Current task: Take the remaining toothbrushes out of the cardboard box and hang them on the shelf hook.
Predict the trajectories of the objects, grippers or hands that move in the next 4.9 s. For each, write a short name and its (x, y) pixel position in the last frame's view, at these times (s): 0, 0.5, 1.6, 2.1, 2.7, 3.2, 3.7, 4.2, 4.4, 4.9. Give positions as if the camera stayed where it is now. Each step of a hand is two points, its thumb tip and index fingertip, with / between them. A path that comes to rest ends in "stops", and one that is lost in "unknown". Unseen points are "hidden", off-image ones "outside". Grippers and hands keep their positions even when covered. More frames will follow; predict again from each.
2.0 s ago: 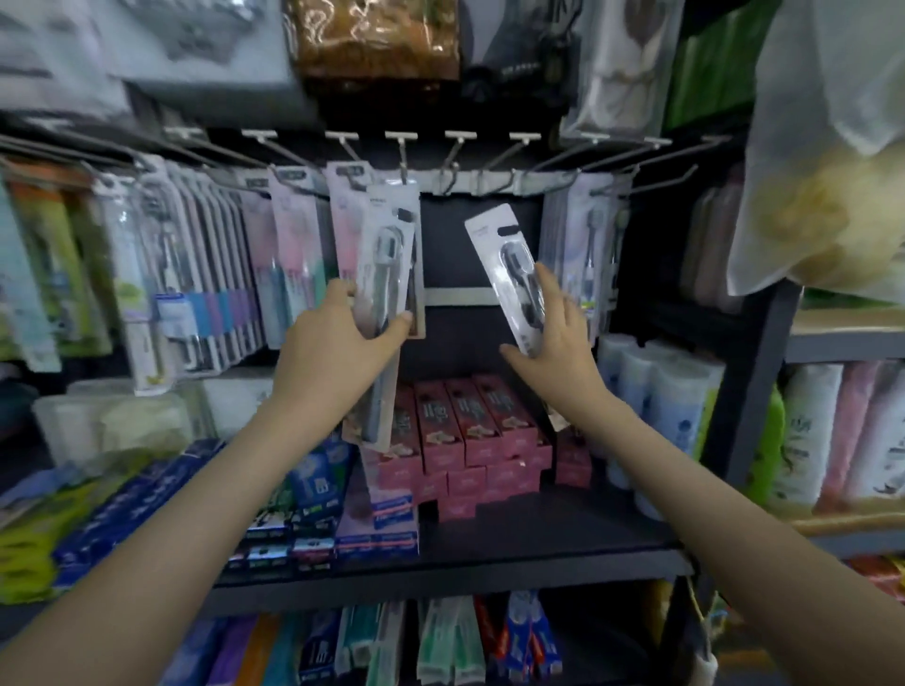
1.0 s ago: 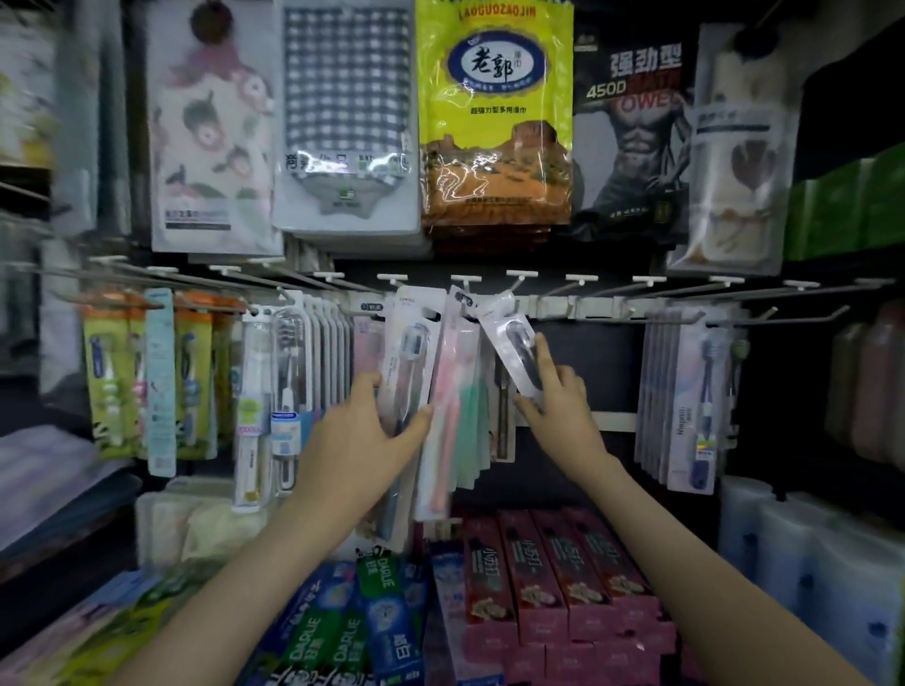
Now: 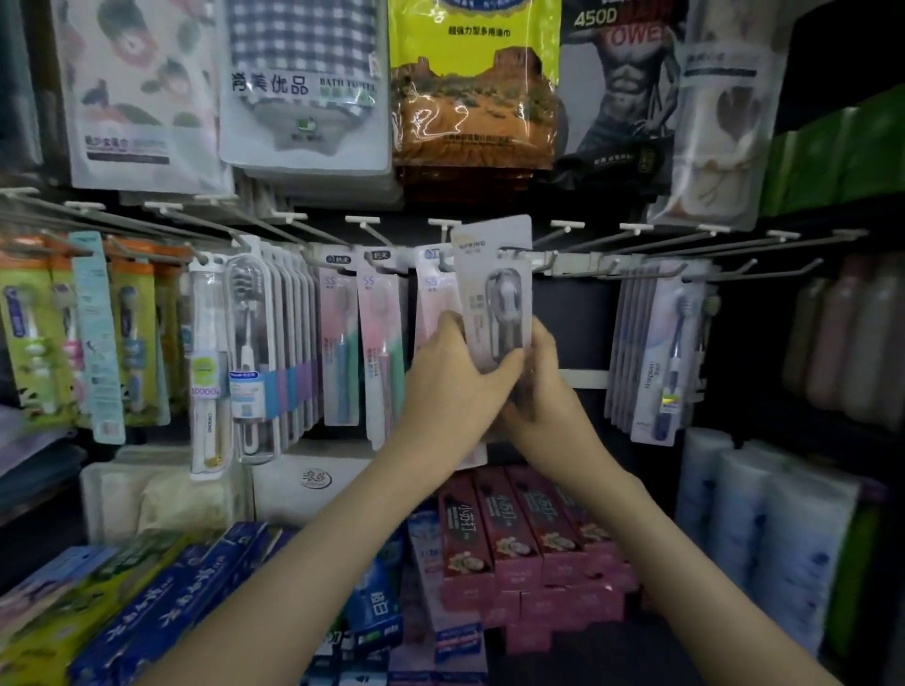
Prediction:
white-carded grey toothbrush pack: (498, 318) (565, 337) (484, 335) hidden hidden hidden hidden hidden hidden (497, 365)
left hand: (522, 341)/(488, 325) (477, 358)/(456, 289) (468, 376)/(468, 310) outside outside outside outside outside outside outside/(708, 678)
right hand: (486, 394)/(504, 309) (536, 383)/(575, 311) (469, 371)/(503, 323) outside outside outside outside outside outside (786, 681)/(812, 616)

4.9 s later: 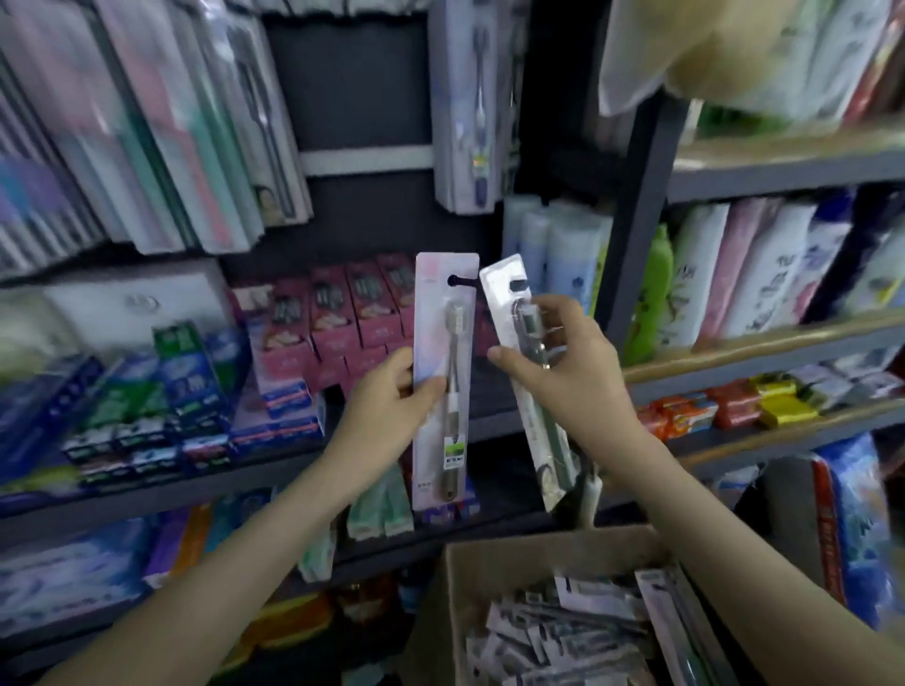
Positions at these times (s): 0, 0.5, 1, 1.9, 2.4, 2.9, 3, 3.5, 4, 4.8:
pink-carded toothbrush pack: (445, 382) (106, 133) (50, 108) (369, 121) (513, 86) (527, 81) (526, 83) (503, 78) (514, 80) (500, 64)
white-carded green toothbrush pack: (534, 379) (257, 75) (258, 97) (241, 85) stops
left hand: (440, 374)/(448, 366) (113, 117)/(117, 97) (56, 99)/(65, 89) (383, 155)/(369, 145) (349, 24)/outside (384, 5)/outside (382, 4)/outside (374, 4)/outside (425, 90)/outside (487, 217)/(477, 136)
right hand: (491, 351)/(524, 307) (254, 119)/(261, 32) (213, 49)/(255, 24) (358, 123)/(380, 93) (491, 104)/(536, 45) (510, 71)/(548, 11) (511, 51)/outside (492, 55)/(532, 17) (499, 66)/(544, 38) (511, 187)/(533, 127)

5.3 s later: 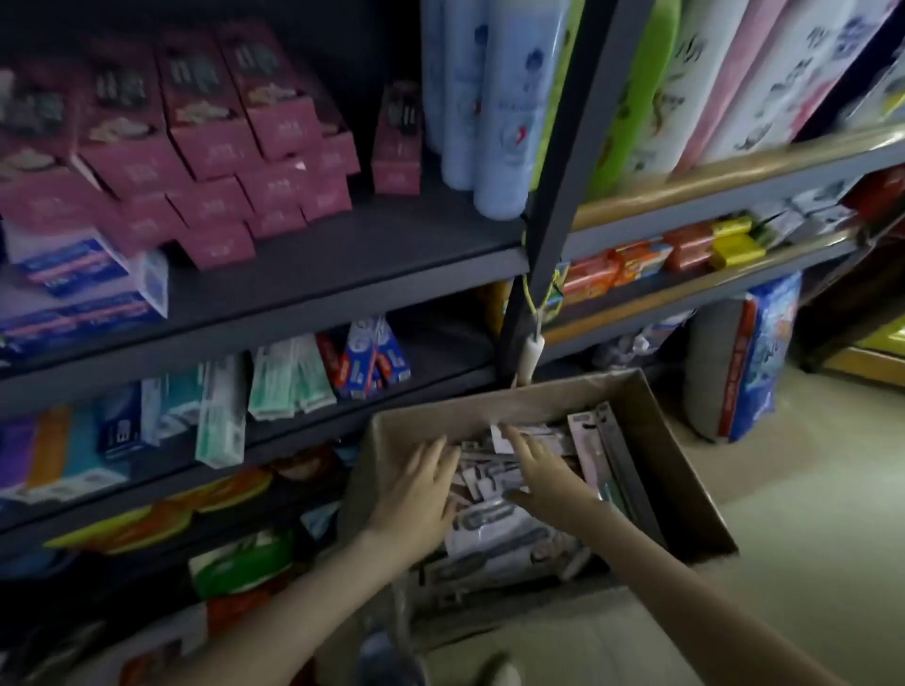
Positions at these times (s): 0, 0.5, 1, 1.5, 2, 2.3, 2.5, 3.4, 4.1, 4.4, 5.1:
white-carded grey-green toothbrush pack: hidden hidden (506, 446) (460, 432) (399, 416) (391, 428) (393, 427) (386, 447) outside hidden hidden
white-carded black toothbrush pack: hidden hidden hidden hidden hidden hidden (506, 485) (506, 493) (307, 89) outside outside
left hand: (459, 483)/(459, 431) (448, 529)/(450, 485) (495, 523)/(469, 446) (468, 478)/(429, 433) (410, 468)/(358, 411) (397, 473)/(349, 416) (397, 472)/(353, 414) (395, 491)/(350, 433) (166, 199)/outside unknown
right hand: (499, 487)/(502, 419) (497, 530)/(481, 487) (491, 452)/(516, 438) (470, 454)/(470, 424) (524, 578)/(484, 523) (529, 537)/(486, 517) (526, 516)/(490, 494) (508, 516)/(520, 493) (283, 194)/(330, 5) outside unknown

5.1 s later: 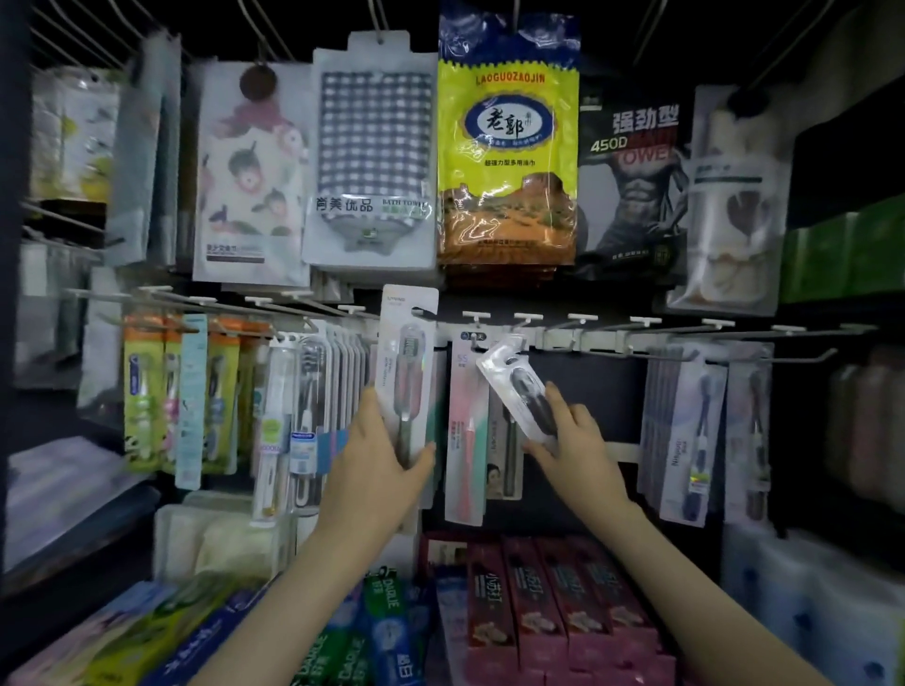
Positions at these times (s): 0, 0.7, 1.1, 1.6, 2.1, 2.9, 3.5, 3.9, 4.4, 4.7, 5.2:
white-carded grey-green toothbrush pack: (404, 396) (410, 409) (491, 414) (526, 431) (509, 397) (511, 430) stops
white-carded black toothbrush pack: (526, 407) (514, 421) hidden hidden hidden hidden hidden hidden hidden hidden hidden
left hand: (433, 437)/(373, 378) (439, 453)/(377, 391) (497, 472)/(450, 397) (488, 476)/(479, 389) (463, 469)/(461, 376) (567, 601)/(554, 522) outside outside outside outside outside
right hand: (522, 433)/(550, 375) (493, 419)/(529, 398) (475, 451)/(507, 398) (507, 439)/(518, 385) (501, 412)/(546, 364) (580, 573)/(594, 509) outside outside outside outside outside

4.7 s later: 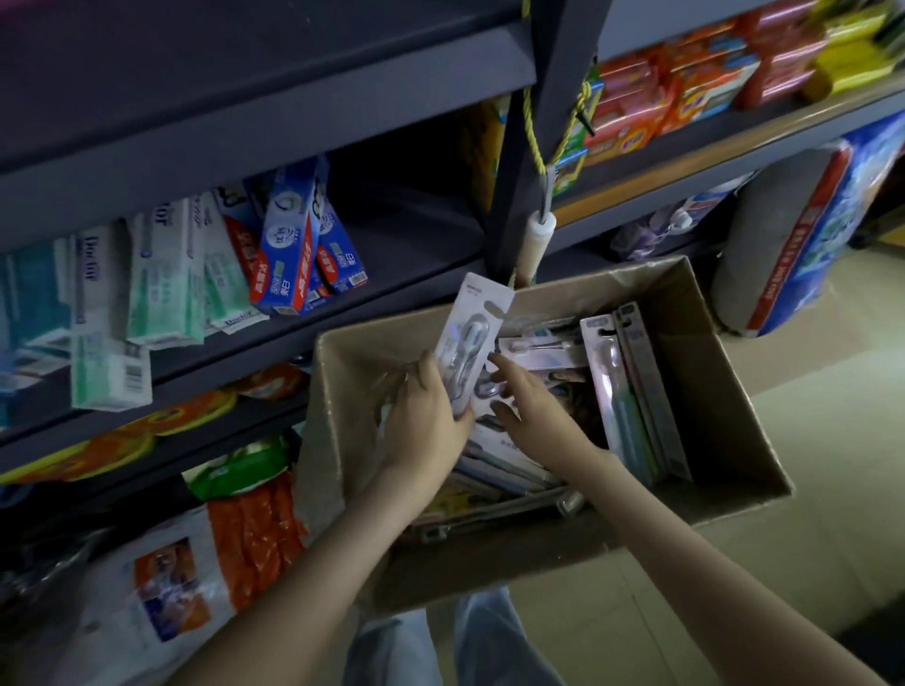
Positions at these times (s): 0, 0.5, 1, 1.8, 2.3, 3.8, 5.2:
white-carded blue-grey toothbrush pack: (465, 354) (433, 354) (453, 366) (469, 356) (475, 294) hidden hidden
left hand: (466, 398)/(431, 351) (437, 400)/(396, 352) (448, 410)/(417, 368) (463, 407)/(429, 358) (478, 370)/(427, 316) unknown
right hand: (490, 401)/(484, 352) (510, 463)/(499, 413) (514, 467)/(520, 405) (527, 454)/(522, 403) (676, 427)/(654, 323) unknown

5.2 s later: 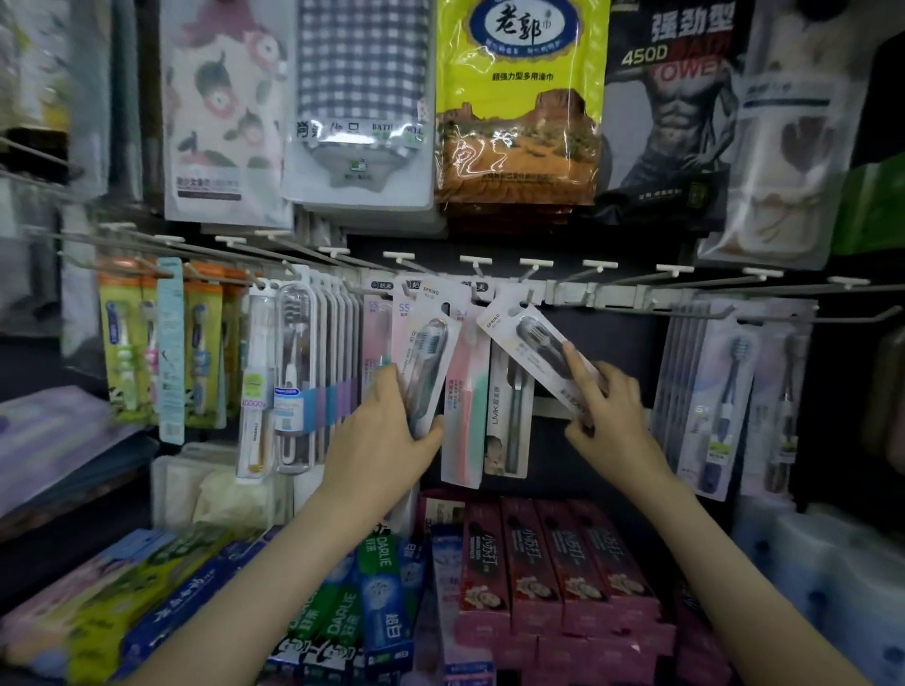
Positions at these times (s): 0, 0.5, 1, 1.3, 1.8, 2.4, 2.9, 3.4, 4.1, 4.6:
white-carded blue-grey toothbrush pack: (423, 375) (449, 372) (468, 376) (556, 383) (599, 395) (595, 371) (577, 370) (558, 364) hidden hidden
white-carded brown toothbrush pack: (544, 356) (556, 367) (517, 358) (517, 358) (517, 358) (517, 358) (517, 358) (517, 358) hidden hidden
left hand: (439, 407)/(402, 387) (463, 400)/(424, 375) (485, 414)/(436, 374) (547, 426)/(515, 363) (596, 452)/(569, 367) (527, 389)/(500, 318) (510, 390)/(507, 318) (518, 399)/(509, 332) outside outside
right hand: (573, 419)/(572, 341) (571, 428)/(585, 348) (522, 398)/(534, 362) (521, 400)/(519, 379) (574, 391)/(614, 345) (580, 398)/(597, 327) (554, 353)/(597, 304) (552, 371)/(594, 331) outside outside

